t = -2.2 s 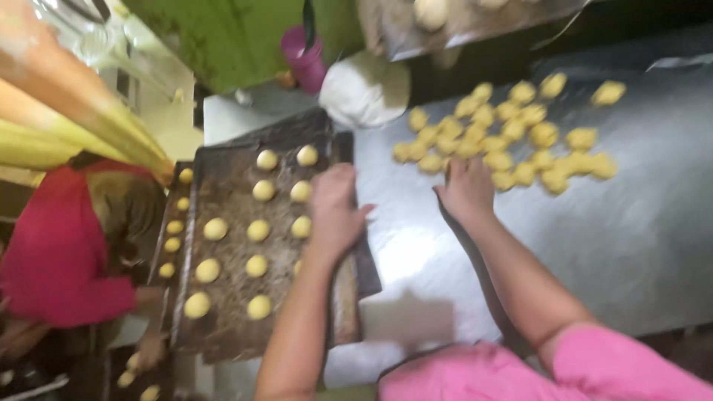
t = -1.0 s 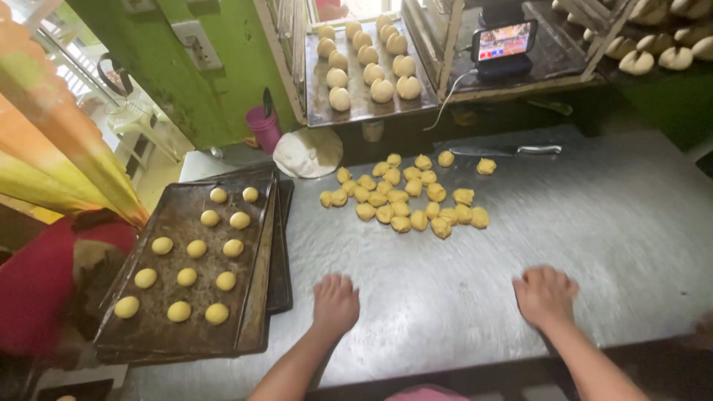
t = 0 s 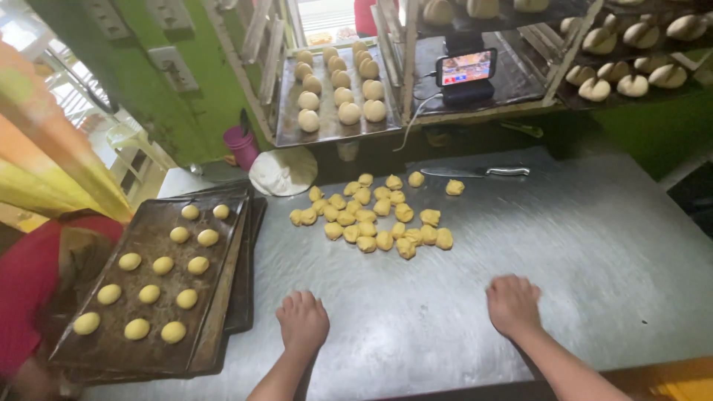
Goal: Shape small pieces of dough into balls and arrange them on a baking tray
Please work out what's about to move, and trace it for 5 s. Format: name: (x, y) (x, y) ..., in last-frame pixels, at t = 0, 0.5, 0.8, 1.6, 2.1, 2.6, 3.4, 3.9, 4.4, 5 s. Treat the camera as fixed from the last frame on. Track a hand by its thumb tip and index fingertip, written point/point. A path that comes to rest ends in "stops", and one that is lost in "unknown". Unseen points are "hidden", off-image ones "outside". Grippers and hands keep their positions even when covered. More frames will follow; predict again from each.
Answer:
yellow dough ball: hidden hidden hidden hidden hidden hidden hidden (330, 299) (403, 310) (403, 310)
yellow dough ball: hidden hidden hidden hidden hidden hidden hidden (477, 264) (421, 307) (421, 307)
yellow dough ball: (443, 238) (443, 238) (443, 238) (443, 238) (443, 238) (443, 238) (443, 238) (443, 238) (443, 238) (521, 303)
left hand: (317, 302)/(310, 304) (319, 303)/(313, 309) (322, 320)/(321, 326) (329, 279)/(321, 291) (321, 269)/(316, 280) (326, 284)/(326, 293) (312, 292)/(311, 302) (331, 315)/(333, 301) (409, 299)/(400, 266) (336, 336)/(330, 334)
right hand: (493, 289)/(494, 295) (484, 283)/(486, 286) (504, 306)/(500, 313) (488, 258)/(496, 271) (480, 253)/(495, 263) (483, 266)/(491, 276) (498, 253)/(510, 269) (472, 276)/(479, 253) (435, 267)/(438, 254) (523, 304)/(527, 300)

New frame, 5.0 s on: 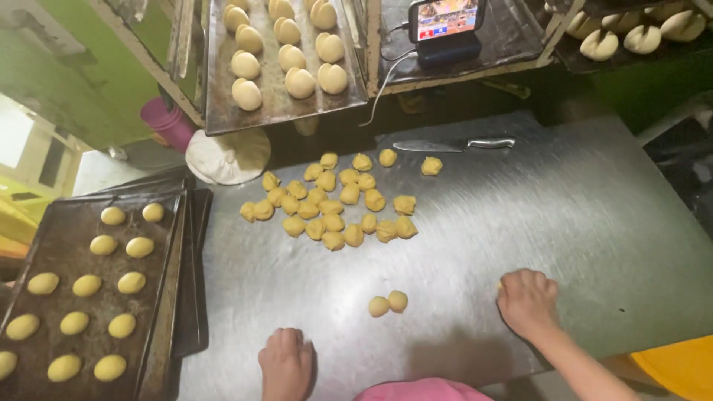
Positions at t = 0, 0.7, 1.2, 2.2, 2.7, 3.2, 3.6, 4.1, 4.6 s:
left hand: (306, 344)/(300, 342) (298, 300)/(285, 315) (299, 300)/(291, 309) (305, 304)/(297, 313) (295, 295)/(290, 303) (296, 295)/(290, 302) (289, 305)/(288, 306) (292, 310)/(289, 313) (288, 290)/(286, 299)
right hand: (504, 292)/(508, 287) (504, 257)/(506, 260) (497, 259)/(506, 260) (493, 265)/(499, 265) (490, 255)/(496, 254) (481, 259)/(490, 264) (488, 265)/(497, 278) (489, 272)/(507, 294) (479, 241)/(494, 256)

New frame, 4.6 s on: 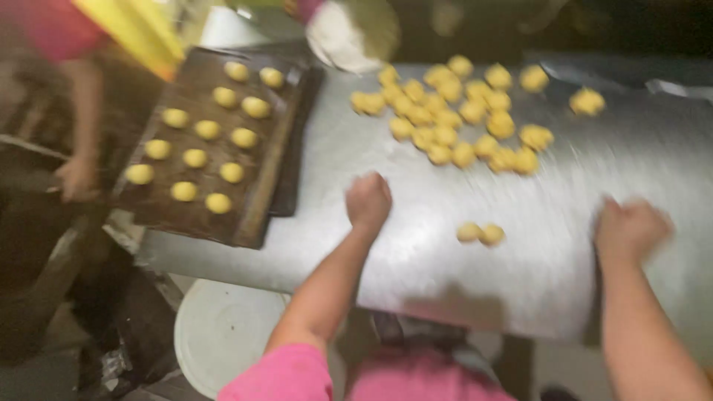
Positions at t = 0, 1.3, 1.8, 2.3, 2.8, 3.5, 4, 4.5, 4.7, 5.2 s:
yellow dough ball: (491, 235) hidden hidden (392, 184) (396, 184) stops
yellow dough ball: hidden (225, 109) (190, 64) (196, 93) stops
yellow dough ball: hidden (278, 96) (205, 54) (204, 69) stops
yellow dough ball: (502, 159) (502, 159) (502, 159) (502, 159) (502, 159) (528, 160) hidden hidden hidden hidden
yellow dough ball: (525, 162) hidden hidden hidden (523, 151) (555, 168) hidden hidden hidden hidden
left hand: (382, 181)/(377, 189) (222, 112)/(217, 107) (184, 77)/(193, 74) (234, 144)/(228, 125) (419, 190)/(422, 157) (537, 182)/(545, 161) (480, 278)/(470, 252) (497, 244)/(480, 231) (525, 219)/(507, 219) (512, 204)/(499, 205)
right hand: (608, 196)/(619, 218) (274, 100)/(272, 86) (199, 58)/(194, 51) (370, 185)/(378, 171) (493, 168)/(506, 151) (573, 200)/(585, 192) unknown

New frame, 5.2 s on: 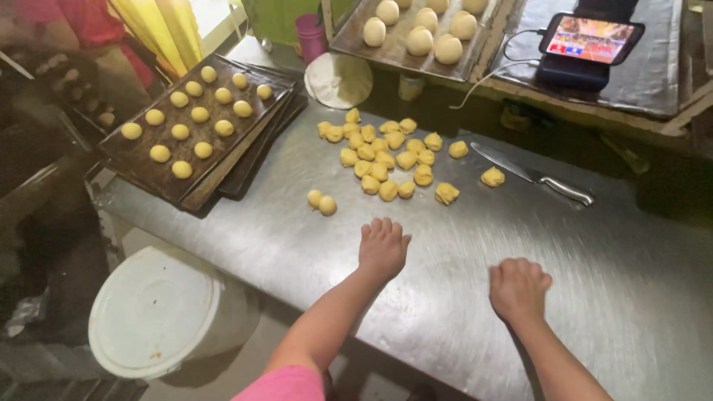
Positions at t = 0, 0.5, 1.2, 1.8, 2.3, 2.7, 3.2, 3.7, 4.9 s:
left hand: (404, 240)/(396, 239) (408, 245)/(396, 249) (387, 289)/(388, 290) (377, 268)/(380, 272) (381, 253)/(379, 257) (381, 250)/(382, 251) (407, 252)/(411, 249) (409, 233)/(413, 198) (381, 246)/(369, 249)
right hand: (494, 273)/(501, 277) (496, 277)/(503, 283) (509, 305)/(504, 310) (493, 291)/(499, 298) (490, 279)/(494, 299) (481, 273)/(489, 281) (442, 256)/(455, 249) (435, 222)/(441, 206) (498, 275)/(504, 280)

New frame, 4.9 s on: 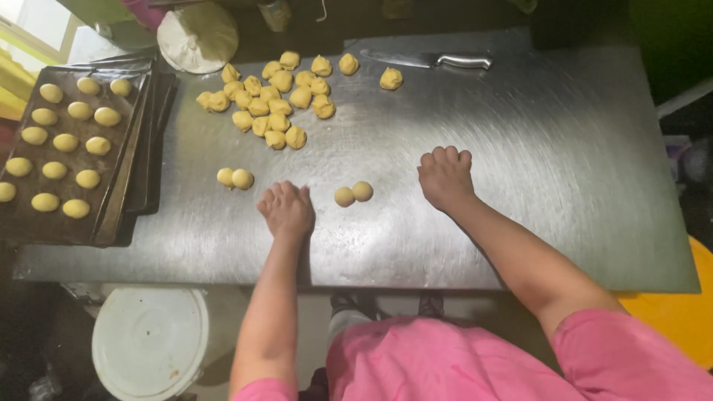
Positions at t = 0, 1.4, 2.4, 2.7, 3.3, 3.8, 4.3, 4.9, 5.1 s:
yellow dough ball: (344, 196) (344, 196) (344, 196) (344, 196) (344, 196) (344, 196) (351, 197) (253, 207) (220, 210)
yellow dough ball: (362, 192) (362, 192) (362, 192) (362, 192) (362, 192) (362, 192) (359, 196) (302, 201) (283, 203)
yellow dough ball: (275, 139) (275, 139) (275, 139) (275, 139) (275, 139) (275, 139) (275, 139) (275, 139) (257, 129)
left hand: (305, 194)/(297, 202) (300, 201)/(297, 208) (302, 186)/(302, 182) (292, 190)/(291, 191) (291, 176)/(292, 181) (304, 183)/(304, 186) (349, 214)/(345, 184) (225, 195)/(209, 170) (274, 148)/(264, 137)
right hand: (424, 174)/(432, 176) (410, 161)/(418, 162) (416, 154)/(428, 162) (432, 170)/(446, 178) (395, 151)/(410, 159) (377, 160)/(392, 160) (359, 211)/(351, 180) (262, 157)/(271, 138) (288, 145)/(295, 133)

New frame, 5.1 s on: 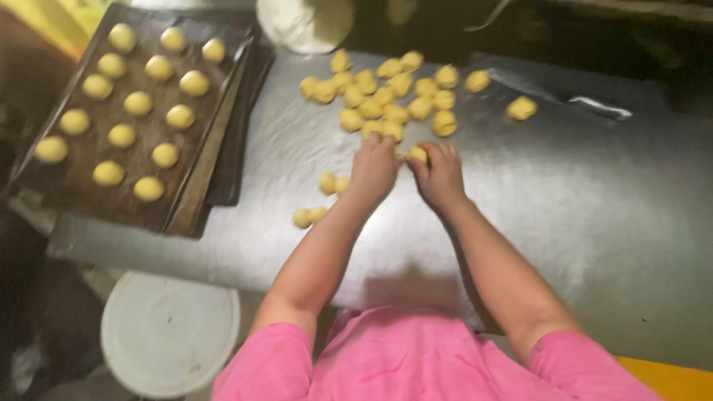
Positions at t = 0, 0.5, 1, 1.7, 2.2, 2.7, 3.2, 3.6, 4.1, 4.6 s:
yellow dough ball: (398, 221) (346, 216) stops
yellow dough ball: (418, 155) hidden hidden hidden hidden hidden hidden hidden hidden (491, 216)
left hand: (395, 158)/(387, 144) (461, 221)/(447, 224) (452, 211)/(437, 217) (462, 235)/(455, 231) (461, 244)/(454, 238) (455, 232)/(450, 234) (450, 217)/(451, 219) (466, 210)/(462, 203) (461, 187)/(455, 180) (499, 215)/(502, 190)
right hand: (414, 159)/(422, 147) (559, 206)/(565, 208) (557, 214)/(562, 213) (555, 229)/(553, 241) (548, 223)/(540, 216) (544, 216)/(535, 213) (538, 198)/(543, 219) (528, 191)/(534, 201) (504, 187)/(516, 193) (509, 221)/(502, 209)

